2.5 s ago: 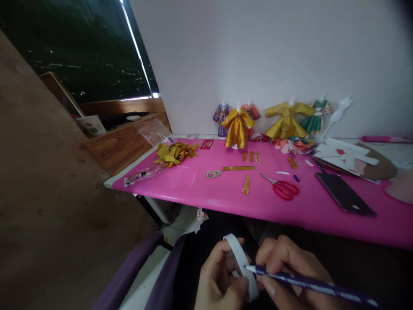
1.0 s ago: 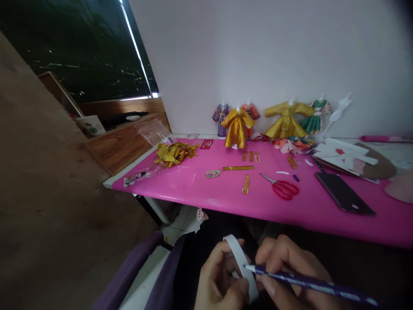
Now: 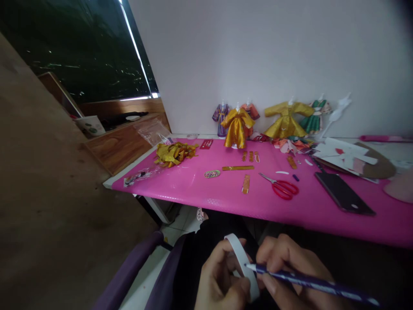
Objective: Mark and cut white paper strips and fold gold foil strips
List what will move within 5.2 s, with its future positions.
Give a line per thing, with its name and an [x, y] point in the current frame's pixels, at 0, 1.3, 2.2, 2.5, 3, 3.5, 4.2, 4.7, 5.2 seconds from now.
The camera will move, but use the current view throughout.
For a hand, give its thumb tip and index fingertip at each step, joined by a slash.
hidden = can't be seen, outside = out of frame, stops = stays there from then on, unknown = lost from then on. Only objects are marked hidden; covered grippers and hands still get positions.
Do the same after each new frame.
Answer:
left hand: [255, 281]/[248, 247] [255, 283]/[248, 249] [256, 286]/[250, 250] [256, 286]/[250, 250] [257, 287]/[251, 251] [257, 285]/[252, 250] [255, 288]/[250, 252] stops

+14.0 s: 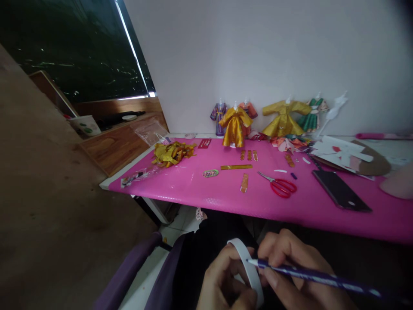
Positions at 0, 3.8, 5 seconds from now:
white tape roll: [247, 271] [244, 254] [250, 260]
purple patterned pen: [316, 276] hidden [336, 285]
left hand: [257, 297]/[254, 259] [256, 268]/[246, 232] [260, 278]/[252, 240]

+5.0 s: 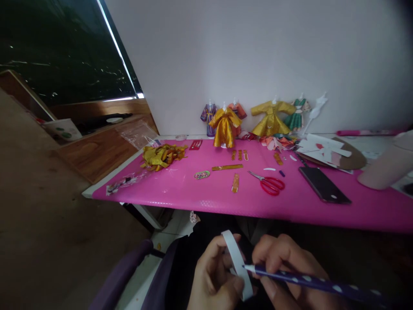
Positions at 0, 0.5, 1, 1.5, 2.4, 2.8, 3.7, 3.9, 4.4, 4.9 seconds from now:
right hand: [259, 270]/[272, 286] [263, 267]/[272, 283] [266, 270]/[274, 284] [265, 268]/[273, 281] [263, 266]/[273, 281] [259, 263]/[269, 277] [262, 266]/[272, 280] stops

